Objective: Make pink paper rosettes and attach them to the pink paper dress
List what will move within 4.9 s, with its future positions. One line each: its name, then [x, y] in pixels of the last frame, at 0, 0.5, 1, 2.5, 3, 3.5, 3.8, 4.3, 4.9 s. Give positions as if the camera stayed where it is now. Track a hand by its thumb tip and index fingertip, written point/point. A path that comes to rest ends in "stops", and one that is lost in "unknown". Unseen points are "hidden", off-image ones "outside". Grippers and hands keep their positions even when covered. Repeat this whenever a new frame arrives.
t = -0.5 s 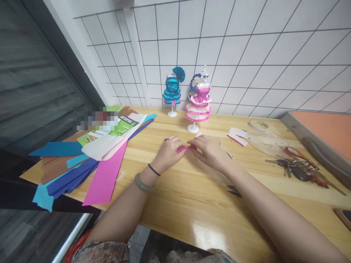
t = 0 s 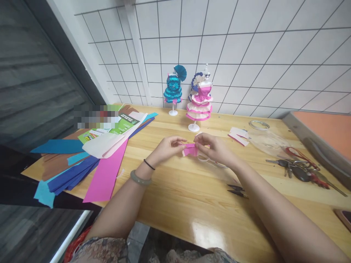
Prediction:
left hand: [187, 147]/[189, 142] [185, 142]/[187, 144] [186, 149]/[185, 143] [185, 146]/[183, 144] [191, 151]/[190, 137] [192, 153]/[194, 151] [194, 155]/[194, 153] [192, 155]/[194, 152] [191, 153]/[187, 149]
right hand: [198, 146]/[194, 145] [197, 147]/[194, 145] [198, 146]/[196, 146] [199, 146]/[198, 146] [199, 150]/[198, 151] [198, 151]/[196, 150] [192, 158]/[186, 145] [192, 151]/[191, 152] [196, 149]/[196, 150]

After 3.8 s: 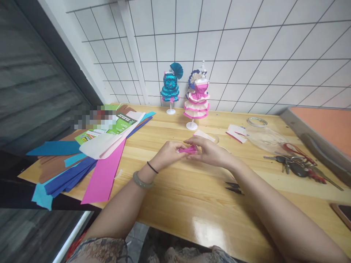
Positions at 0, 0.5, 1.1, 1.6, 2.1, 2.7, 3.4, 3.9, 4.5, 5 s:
pink pleated paper rosette with white edge: [188, 150] [186, 149] [189, 148] [189, 147] [189, 145] [188, 143] [186, 142] [186, 143] [185, 143] [185, 140]
left hand: [191, 154]/[191, 152] [190, 154]/[191, 151] [188, 152]/[185, 148] [185, 149]/[183, 148] [182, 146]/[181, 143] [180, 143]/[178, 139] [178, 142]/[178, 138] [179, 142]/[179, 139] [180, 142]/[179, 141] [178, 140]/[178, 137]
right hand: [189, 157]/[183, 144] [189, 150]/[189, 151] [193, 147]/[193, 149] [193, 148]/[193, 148] [196, 147]/[192, 144] [196, 144]/[194, 140] [198, 144]/[194, 141] [193, 144]/[194, 142] [192, 143]/[190, 138] [194, 140]/[192, 138]

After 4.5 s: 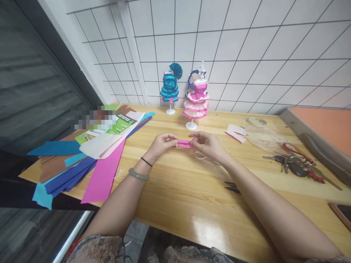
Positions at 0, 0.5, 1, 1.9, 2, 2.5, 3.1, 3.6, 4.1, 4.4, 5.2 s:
left hand: [179, 142]/[178, 140] [177, 140]/[177, 137] [179, 142]/[178, 136] [179, 141]/[179, 139] [180, 141]/[179, 141] [176, 139]/[177, 138] [187, 149]/[187, 144] [185, 150]/[185, 149] [186, 151]/[187, 150] [185, 149]/[186, 149] [182, 148]/[183, 150]

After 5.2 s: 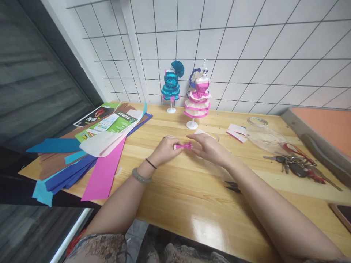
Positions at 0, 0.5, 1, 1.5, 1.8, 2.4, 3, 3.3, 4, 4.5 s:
left hand: [183, 147]/[184, 149] [185, 149]/[186, 150] [186, 144]/[181, 129] [186, 143]/[183, 133] [181, 138]/[180, 135] [183, 140]/[181, 135] [180, 137]/[176, 135] [180, 139]/[179, 135] [182, 142]/[181, 139] [182, 144]/[182, 137]
right hand: [191, 148]/[186, 137] [189, 151]/[184, 149] [190, 146]/[188, 147] [192, 141]/[189, 142] [190, 143]/[187, 144] stops

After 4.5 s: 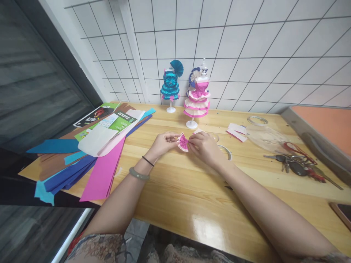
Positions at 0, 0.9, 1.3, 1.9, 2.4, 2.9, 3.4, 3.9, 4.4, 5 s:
left hand: [182, 143]/[182, 136] [182, 146]/[183, 137] [179, 141]/[179, 133] [177, 144]/[178, 135] [177, 144]/[178, 133] [177, 142]/[178, 132] [176, 143]/[174, 132] [179, 139]/[176, 127] [183, 148]/[187, 145] [183, 148]/[187, 144]

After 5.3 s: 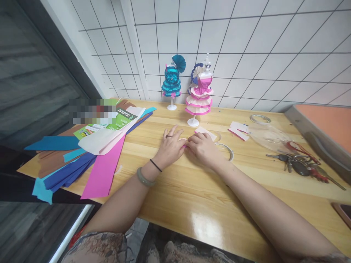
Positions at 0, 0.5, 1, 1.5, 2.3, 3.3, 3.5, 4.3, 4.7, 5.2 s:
pink pleated paper rosette with white edge: [184, 145] [186, 142] [190, 148] [190, 152] [192, 152] [180, 134] [181, 134] [180, 135] [181, 135] [184, 137]
left hand: [185, 146]/[188, 144] [181, 143]/[183, 142] [186, 147]/[189, 145] [187, 150]/[189, 148] [189, 152]/[190, 150] [177, 139]/[177, 138] [178, 139]/[178, 139] [177, 139]/[178, 139] [176, 138]/[178, 138] [179, 139]/[181, 139]
right hand: [188, 147]/[186, 146] [192, 142]/[192, 132] [196, 143]/[190, 139] [197, 147]/[192, 149] [197, 144]/[197, 148] [189, 143]/[189, 141] [189, 142]/[190, 141] [191, 142]/[191, 146] [188, 144]/[190, 146] [193, 139]/[191, 141]

